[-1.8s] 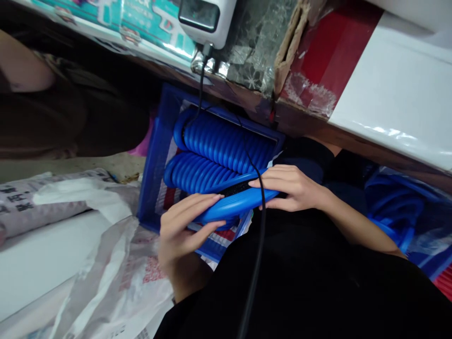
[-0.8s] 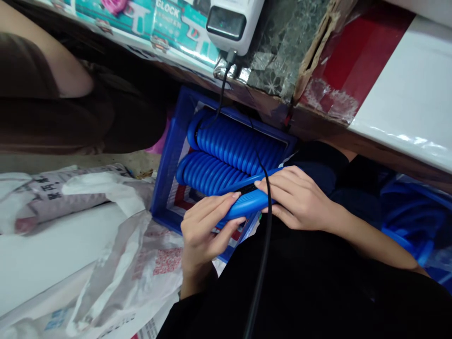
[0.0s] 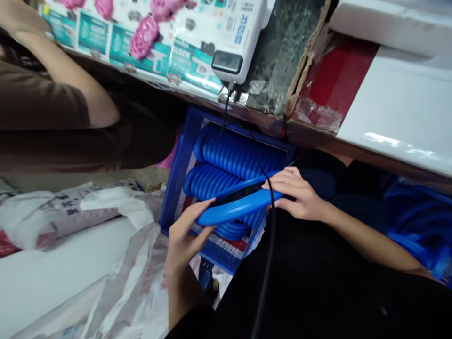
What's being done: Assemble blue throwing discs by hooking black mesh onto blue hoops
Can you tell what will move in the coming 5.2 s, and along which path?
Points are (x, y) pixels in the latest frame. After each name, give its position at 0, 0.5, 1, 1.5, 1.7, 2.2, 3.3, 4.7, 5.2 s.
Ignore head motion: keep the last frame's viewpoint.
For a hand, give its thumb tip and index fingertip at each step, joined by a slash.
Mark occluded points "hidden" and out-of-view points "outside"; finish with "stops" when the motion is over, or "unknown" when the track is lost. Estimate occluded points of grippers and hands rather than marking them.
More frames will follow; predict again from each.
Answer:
blue throwing disc with black mesh: (239, 202) (242, 209) (260, 208) (265, 210) (271, 214) (255, 204) (275, 177) (312, 194) (309, 205)
left hand: (221, 221)/(219, 203) (225, 225)/(220, 211) (256, 226)/(257, 204) (260, 226)/(258, 208) (259, 228)/(260, 214) (221, 230)/(214, 205) (266, 181)/(266, 172) (307, 218)/(297, 211) (308, 231)/(309, 200)
right hand: (271, 207)/(261, 190) (271, 222)/(260, 192) (276, 227)/(265, 206) (291, 230)/(281, 213) (296, 228)/(285, 218) (295, 221)/(286, 191) (291, 171)/(281, 164) (318, 208)/(308, 217) (325, 230)/(312, 206)

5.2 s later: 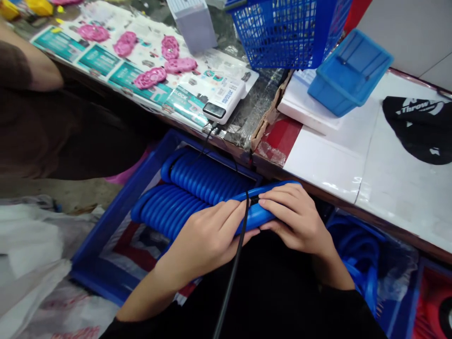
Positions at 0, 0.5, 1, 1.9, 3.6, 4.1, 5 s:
blue throwing disc with black mesh: (254, 209) (195, 232) (159, 268) (176, 262) (182, 261) (182, 265) hidden
left hand: (253, 230)/(255, 207) (180, 254)/(177, 246) (142, 276)/(139, 285) (175, 258)/(163, 261) (173, 246)/(173, 245) (169, 254)/(171, 250) unknown
right hand: (263, 227)/(253, 206) (223, 234)/(211, 227) (232, 234)/(229, 228) (232, 230)/(234, 224) unknown

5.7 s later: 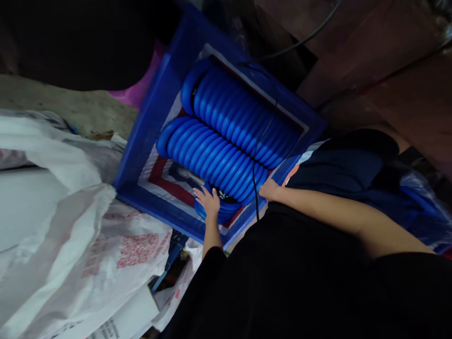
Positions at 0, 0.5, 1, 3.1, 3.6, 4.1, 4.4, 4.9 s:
blue plastic hoop: hidden hidden hidden (413, 273) outside outside outside outside
left hand: (212, 190)/(200, 188) (233, 204)/(214, 198) unknown
right hand: (266, 195)/(264, 197) (264, 196)/(263, 196) (261, 193)/(261, 190) (449, 290)/(432, 283) unknown

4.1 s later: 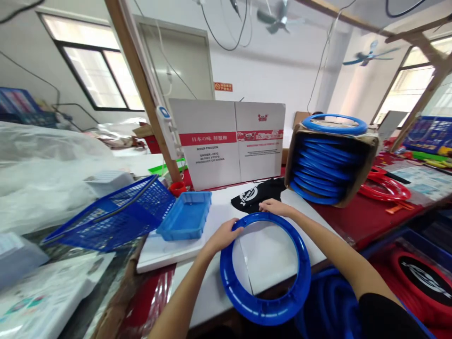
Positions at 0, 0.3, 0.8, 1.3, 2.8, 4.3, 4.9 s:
blue plastic hoop: (265, 267) (264, 271) (254, 266) (257, 259) stops
black mesh with white logo: (254, 197) (255, 199) (259, 196) (260, 223) (255, 232) (255, 246) (253, 262)
left hand: (243, 226)/(243, 222) (242, 238)/(240, 226) (238, 225)/(240, 218) (246, 225)/(248, 214) (244, 226)/(242, 214) (247, 240)/(238, 237) (242, 237)/(247, 235)
right hand: (258, 206)/(260, 211) (262, 205)/(261, 207) (272, 190)/(270, 192) (274, 217)/(273, 220) (249, 221)/(251, 221) (260, 233)/(272, 225) (264, 244)/(265, 240)

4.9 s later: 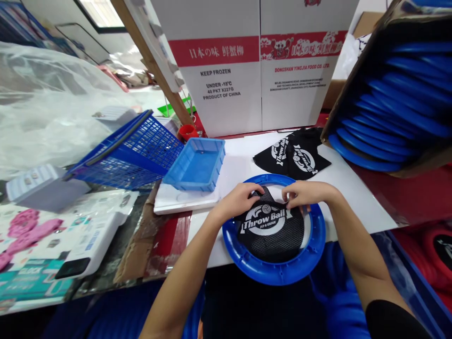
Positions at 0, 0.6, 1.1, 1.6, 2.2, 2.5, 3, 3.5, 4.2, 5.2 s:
black mesh with white logo: (270, 224) (273, 228) (274, 224) (275, 220) (276, 216) (275, 215) (275, 215) (274, 215) (275, 212) (278, 217)
left hand: (259, 196)/(265, 195) (260, 204)/(271, 206) (268, 199)/(270, 194) (258, 189)/(269, 186) (257, 189)/(271, 180) (257, 188)/(271, 180) (259, 191)/(272, 180) (258, 191)/(269, 178) (275, 238)/(281, 222) (283, 250)/(291, 247)
right hand: (285, 209)/(287, 204) (290, 215)/(293, 214) (283, 187)/(282, 190) (288, 192)/(277, 197) (288, 185)/(274, 183) (288, 184)/(273, 179) (285, 184)/(273, 178) (284, 184)/(273, 177) (287, 185)/(274, 178) (295, 246)/(286, 246)

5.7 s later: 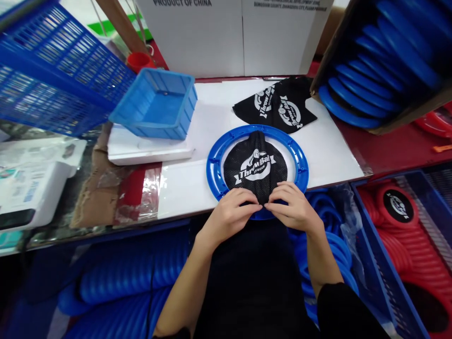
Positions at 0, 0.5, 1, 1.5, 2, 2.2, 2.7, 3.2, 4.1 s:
blue plastic hoop: (258, 171) (257, 170) (258, 169) (258, 169) (267, 176) (270, 200) (257, 198) (254, 198) (253, 198)
black mesh with white logo: (256, 168) (255, 167) (255, 166) (255, 165) (258, 170) (266, 186) (257, 182) stops
left hand: (254, 205)/(262, 209) (255, 208)/(262, 209) (248, 207)/(259, 208) (250, 209)/(255, 206) (237, 180)/(237, 168) (233, 175)/(246, 169) (251, 155)/(249, 156) (257, 157)/(256, 157) (252, 147)/(253, 149)
right hand: (271, 206)/(263, 211) (271, 206)/(265, 210) (264, 212)/(262, 211) (261, 217)/(261, 211) (270, 206)/(269, 205) (261, 229)/(265, 222) (259, 158)/(259, 158) (261, 154)/(262, 154) (259, 145)/(258, 148)

